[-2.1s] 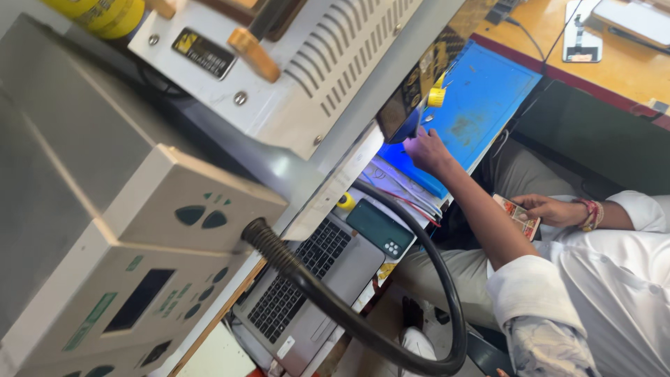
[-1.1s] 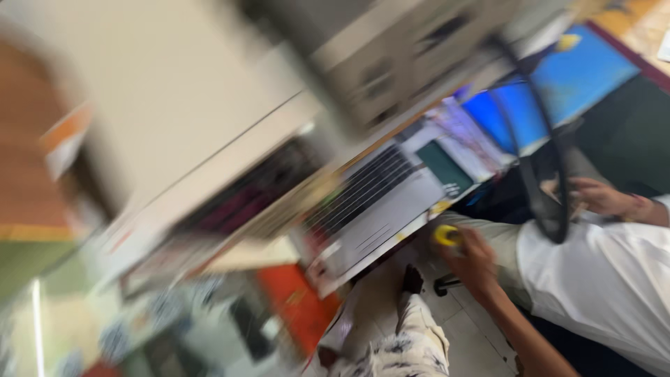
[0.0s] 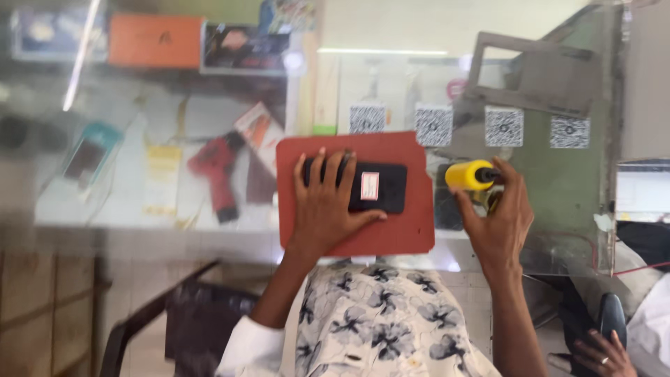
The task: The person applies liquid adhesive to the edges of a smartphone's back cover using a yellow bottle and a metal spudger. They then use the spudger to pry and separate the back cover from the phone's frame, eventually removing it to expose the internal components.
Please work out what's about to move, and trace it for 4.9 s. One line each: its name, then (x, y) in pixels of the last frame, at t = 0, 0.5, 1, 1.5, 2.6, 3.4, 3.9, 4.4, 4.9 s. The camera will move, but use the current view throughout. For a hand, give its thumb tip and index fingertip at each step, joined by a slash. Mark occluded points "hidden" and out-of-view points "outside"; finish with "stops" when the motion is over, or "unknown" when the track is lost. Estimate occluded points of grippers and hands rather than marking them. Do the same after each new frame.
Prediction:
yellow squeeze bottle: (471, 175) (456, 172) stops
black smartphone with white sticker: (356, 186) (362, 195) (342, 207) (336, 203) (328, 195) (324, 206) (316, 218) (319, 217) (323, 213)
metal spudger with yellow and blue label: hidden (446, 258) (427, 231) (416, 210) (418, 213) (399, 230) (389, 243) (390, 249) (391, 256)
left hand: (386, 217)/(350, 153) (357, 231)/(357, 173) (318, 229)/(349, 177) (309, 232)/(327, 161) (305, 225)/(315, 141) (320, 206)/(306, 158) (306, 207)/(288, 169) (310, 209)/(292, 168) (319, 208)/(304, 167)
right hand: (453, 188)/(497, 162) (460, 260)/(441, 242) (414, 227)/(417, 224) (399, 212)/(400, 204) (400, 214)/(401, 208) (389, 228)/(388, 221) (380, 240)/(373, 236) (368, 246)/(376, 238) (362, 244)/(363, 232)

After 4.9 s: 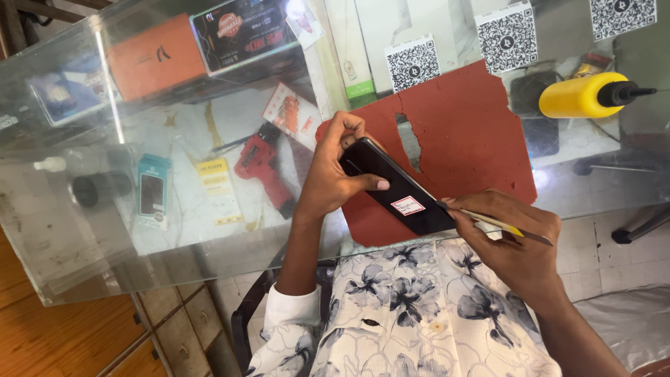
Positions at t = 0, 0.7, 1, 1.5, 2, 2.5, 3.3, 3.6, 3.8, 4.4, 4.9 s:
yellow squeeze bottle: (586, 96) (586, 96) (586, 96) (586, 96) (586, 96) (586, 96) (541, 161) (476, 191) (468, 198) (468, 201) (467, 206)
black smartphone with white sticker: (397, 188) (405, 181) (406, 179) (410, 181) (405, 175) (378, 124) stops
metal spudger with yellow and blue label: (498, 224) (482, 197) (477, 181) (493, 152) (489, 139) (460, 92) (462, 87) (462, 86) (462, 87) (464, 91) (464, 93)
left hand: (390, 184)/(360, 141) (402, 171)/(392, 135) (402, 171)/(392, 136) (405, 173)/(395, 137) (400, 163)/(385, 108) (365, 102)/(346, 59) (358, 98)/(338, 72) stops
right hand: (455, 216)/(454, 202) (451, 184)/(449, 177) (447, 181)/(448, 174) (446, 181)/(446, 180) (441, 172)/(444, 165) (530, 153)/(565, 150) (530, 169)/(568, 133) (484, 190)/(509, 156) (477, 194)/(496, 158) (479, 196)/(492, 164) (478, 200)/(492, 172)

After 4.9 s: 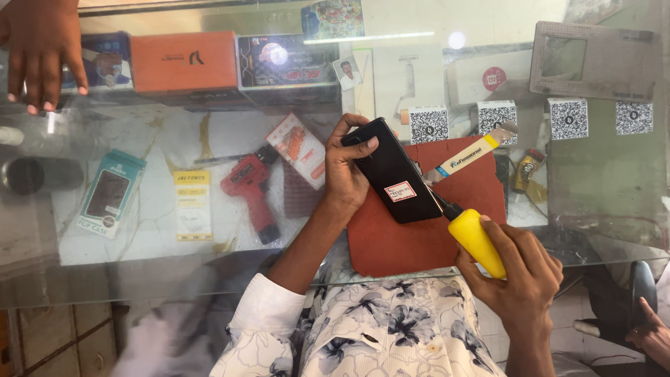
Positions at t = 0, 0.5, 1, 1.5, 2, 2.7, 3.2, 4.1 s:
yellow squeeze bottle: (477, 241) (478, 243) (480, 243) (483, 249) (488, 262) (470, 202) (455, 177) (456, 194)
metal spudger with yellow and blue label: (467, 156) (467, 157) (466, 158) (465, 158) (465, 156) (473, 145) (493, 139) (478, 150)
right hand: (470, 242)/(487, 219) (469, 244)/(485, 222) (472, 246)/(486, 223) (473, 251)/(490, 228) (478, 262)/(496, 242) (461, 204)/(484, 177) (446, 178)/(464, 148) (448, 198)/(465, 166)

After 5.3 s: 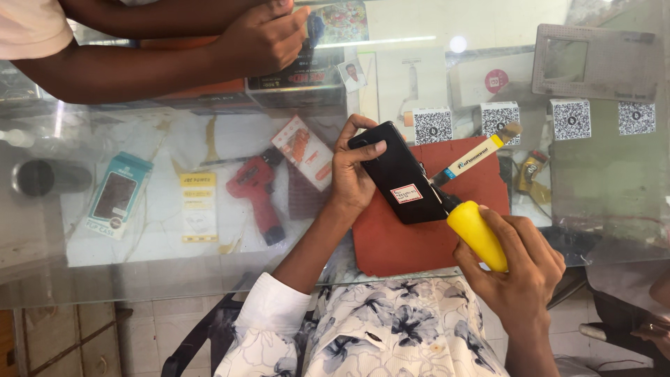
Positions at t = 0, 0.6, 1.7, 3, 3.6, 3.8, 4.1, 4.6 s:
yellow squeeze bottle: (476, 234) (531, 225) (561, 183) stops
black smartphone with white sticker: (399, 174) (396, 175) (396, 187) (412, 176) stops
metal spudger with yellow and blue label: (473, 157) (467, 159) (350, 254) (503, 120) (494, 123) (494, 128) (495, 131) (497, 136)
left hand: (384, 146)/(372, 128) (372, 140)/(366, 127) (355, 114)/(364, 138) (411, 148)/(402, 134) stops
right hand: (471, 236)/(485, 208) (514, 231)/(556, 218) (504, 236)/(516, 235) (481, 124)/(497, 114) (475, 124)/(488, 117) (475, 127)/(490, 121) (477, 131)/(492, 124) (475, 133)/(490, 128)

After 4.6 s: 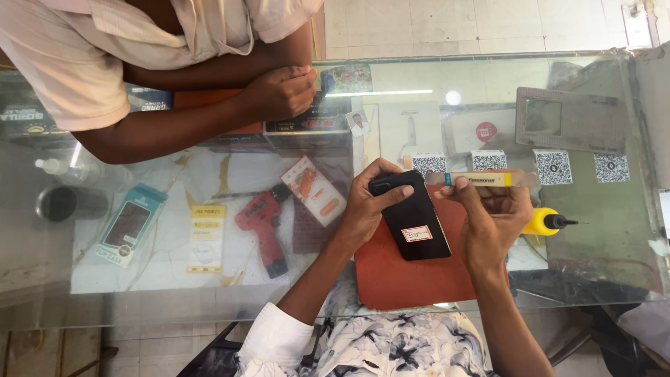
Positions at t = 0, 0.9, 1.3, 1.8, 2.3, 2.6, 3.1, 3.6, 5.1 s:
black smartphone with white sticker: (410, 215) (407, 215) (408, 222) (411, 223) (408, 224) (413, 226) (413, 225) (417, 234) (406, 247)
metal spudger with yellow and blue label: (481, 179) (466, 190) (454, 193) (458, 208) (436, 207) (473, 211) (482, 218) (488, 233) (476, 251)
left hand: (409, 190)/(402, 177) (404, 188)/(405, 183) (407, 194)/(408, 191) (409, 193)/(411, 188) (409, 196)/(415, 184) (409, 198)/(418, 187) (407, 195)/(416, 184) (414, 202)/(423, 194) (420, 212)/(426, 201)
right hand: (463, 177)/(476, 173) (444, 190)/(444, 179) (433, 200)/(426, 191) (438, 205)/(436, 193) (436, 215)/(434, 199) (450, 210)/(449, 200) (460, 214)/(459, 204) (466, 230)/(465, 219) (444, 243)/(439, 244)

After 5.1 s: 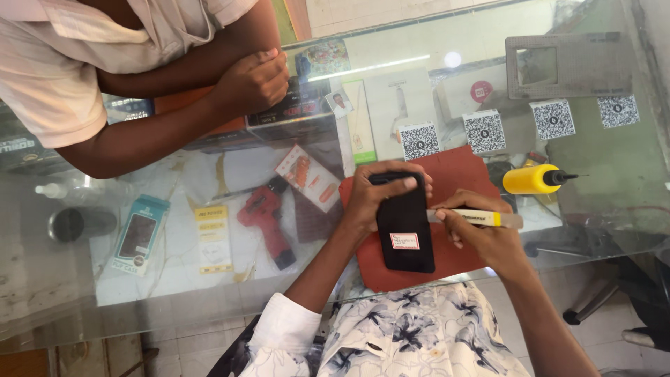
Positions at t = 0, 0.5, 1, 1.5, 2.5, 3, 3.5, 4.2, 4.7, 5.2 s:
black smartphone with white sticker: (403, 222) (404, 230) (400, 225) (391, 215) (388, 222) (389, 216) (394, 213) (387, 206) (396, 192) (392, 195)
metal spudger with yellow and blue label: (473, 217) (473, 221) (475, 228) (466, 244) (450, 244) (454, 238) (458, 231) (461, 228) (467, 211) (462, 218)
left hand: (413, 184)/(419, 172) (422, 193)/(426, 182) (410, 185)/(414, 174) (399, 175)/(402, 165) (400, 181)/(402, 171) (395, 173)/(396, 164) (396, 171)/(398, 162) (380, 162)/(379, 154) (380, 166)/(406, 156) (386, 167)/(402, 159)
right hand: (442, 213)/(438, 214) (442, 219)/(444, 225) (443, 226)/(442, 231) (437, 243)/(437, 249) (426, 249)/(423, 254) (425, 241)/(424, 247) (429, 232)/(434, 243) (428, 233)/(432, 244) (428, 223)/(437, 215) (427, 226)/(434, 226)

